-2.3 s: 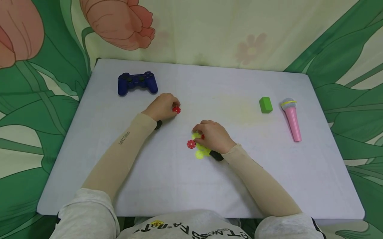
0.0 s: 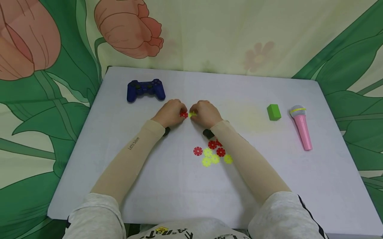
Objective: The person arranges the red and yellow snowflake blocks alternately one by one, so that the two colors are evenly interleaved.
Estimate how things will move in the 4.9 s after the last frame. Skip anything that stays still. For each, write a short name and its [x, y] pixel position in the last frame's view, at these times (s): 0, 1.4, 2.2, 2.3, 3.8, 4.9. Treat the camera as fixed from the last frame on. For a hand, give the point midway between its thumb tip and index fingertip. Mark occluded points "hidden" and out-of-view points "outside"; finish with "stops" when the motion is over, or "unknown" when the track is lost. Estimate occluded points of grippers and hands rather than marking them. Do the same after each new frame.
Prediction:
red snowflake block: [212, 145] [212, 145] [212, 145] [212, 142] [203, 120] [199, 115]
left hand: [187, 115] [196, 115] stops
right hand: [193, 115] [209, 141] [214, 146] [213, 144] [205, 121] [201, 115]

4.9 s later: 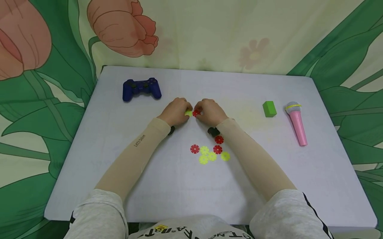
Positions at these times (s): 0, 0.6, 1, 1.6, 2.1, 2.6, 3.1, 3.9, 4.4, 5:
yellow snowflake block: [205, 151] [205, 151] [205, 151] [204, 149] [204, 147] [206, 145] [207, 139] [210, 128] [208, 120] [205, 112]
left hand: [192, 113] [199, 113] stops
right hand: [198, 114] [201, 114] [204, 128] [205, 150] [204, 149] [207, 147] [206, 142] [209, 131] [209, 119] [206, 111]

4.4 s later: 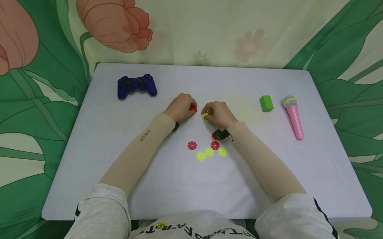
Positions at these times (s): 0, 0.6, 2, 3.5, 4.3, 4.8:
yellow snowflake block: [205, 116] [202, 109] stops
right hand: [206, 116] [203, 108] [201, 108] [216, 137] [216, 137] [216, 132]

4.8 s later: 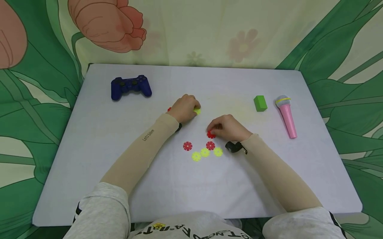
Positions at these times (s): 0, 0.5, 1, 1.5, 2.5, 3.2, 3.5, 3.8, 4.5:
red snowflake block: [211, 134] [209, 124] [208, 118] [207, 112] stops
left hand: [200, 111] [200, 111] [200, 111] [199, 111] [199, 111] [207, 111] stops
right hand: [211, 132] [209, 123] [209, 116] [209, 109] [206, 108] [216, 121] [220, 135] [221, 147] [220, 153]

